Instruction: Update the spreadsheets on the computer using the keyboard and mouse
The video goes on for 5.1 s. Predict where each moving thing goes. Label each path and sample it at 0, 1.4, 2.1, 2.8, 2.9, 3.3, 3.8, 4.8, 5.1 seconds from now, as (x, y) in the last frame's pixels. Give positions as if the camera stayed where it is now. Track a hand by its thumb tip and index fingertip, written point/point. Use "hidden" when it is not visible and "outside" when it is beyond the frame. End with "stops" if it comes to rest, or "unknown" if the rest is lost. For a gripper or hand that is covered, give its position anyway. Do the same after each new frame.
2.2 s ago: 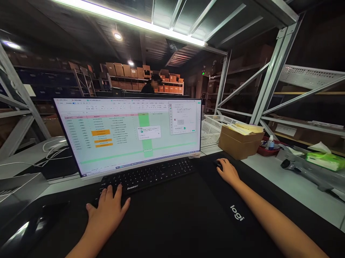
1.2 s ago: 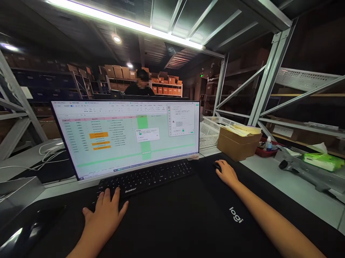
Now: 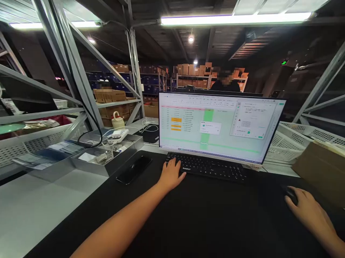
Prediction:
left hand: (184, 173)/(180, 161) (187, 164)/(180, 159) (189, 165)/(180, 160) (188, 164)/(181, 160) (187, 164)/(181, 160) (181, 164)/(181, 160) (177, 161)/(178, 158) (169, 160)/(172, 159) (165, 160)/(172, 159)
right hand: (286, 195)/(285, 184) (288, 194)/(284, 184) (289, 195)/(283, 185) (291, 196)/(291, 185) (289, 194)/(289, 183) (204, 178)/(202, 168) (191, 168)/(191, 162) (188, 164)/(189, 159) (188, 164)/(189, 160)

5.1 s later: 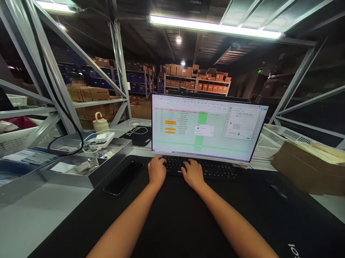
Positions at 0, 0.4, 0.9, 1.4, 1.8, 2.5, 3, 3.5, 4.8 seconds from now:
left hand: (160, 165)/(166, 163) (160, 165)/(166, 163) (162, 165)/(167, 162) (176, 168)/(178, 164) stops
right hand: (183, 167)/(184, 162) (184, 167)/(184, 162) (184, 168)/(185, 163) (195, 169)/(189, 163) (188, 168)/(187, 164) (186, 169)/(186, 161) (196, 166)/(192, 161) (185, 165)/(184, 161) (188, 168)/(187, 160)

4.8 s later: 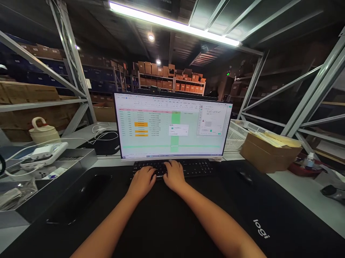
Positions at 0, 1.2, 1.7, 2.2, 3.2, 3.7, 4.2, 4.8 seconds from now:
black keyboard: (172, 170) (172, 170) (172, 170) (172, 170) (172, 170) (172, 170) (174, 169) (172, 182)
left hand: (154, 174)/(156, 170) (140, 175)/(147, 172) (145, 173)/(147, 173) (145, 173)/(147, 173) (137, 166)/(136, 166) (134, 165)/(133, 167) (136, 166)/(130, 166) (120, 182)/(116, 178)
right hand: (164, 172)/(164, 164) (166, 171)/(164, 167) (164, 172)/(163, 168) (171, 167)/(173, 164) (178, 165)/(180, 163) (195, 169)/(198, 162) (211, 165)/(213, 161) (212, 170)/(217, 168)

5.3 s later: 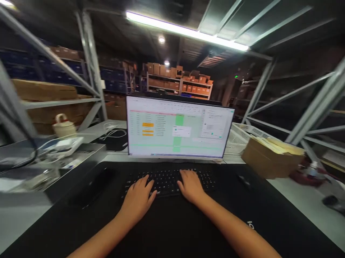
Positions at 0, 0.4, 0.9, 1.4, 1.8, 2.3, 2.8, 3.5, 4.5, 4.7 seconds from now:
left hand: (154, 190)/(153, 182) (151, 190)/(151, 181) (143, 189)/(147, 180) (139, 195)/(147, 190) (141, 191)/(144, 184) (146, 193)/(148, 188) (150, 192)/(152, 184) (146, 189)/(144, 179) (149, 192)/(149, 185) (149, 192)/(148, 185)
right hand: (181, 181)/(181, 170) (179, 181)/(180, 170) (180, 182)/(181, 170) (163, 186)/(160, 178) (161, 187)/(160, 179) (162, 188)/(158, 180) (159, 190)/(155, 182) (170, 185)/(165, 181) (163, 188)/(160, 183) (163, 188)/(160, 184)

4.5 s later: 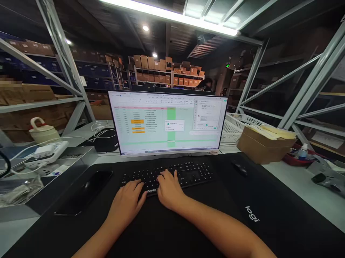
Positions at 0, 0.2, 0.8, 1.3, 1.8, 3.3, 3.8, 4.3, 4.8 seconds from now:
right hand: (159, 186)/(156, 180) (159, 186)/(156, 182) (167, 182)/(168, 173) (214, 176)/(209, 173) (214, 176)/(210, 172) (236, 168)/(233, 159) (236, 170)/(232, 162) stops

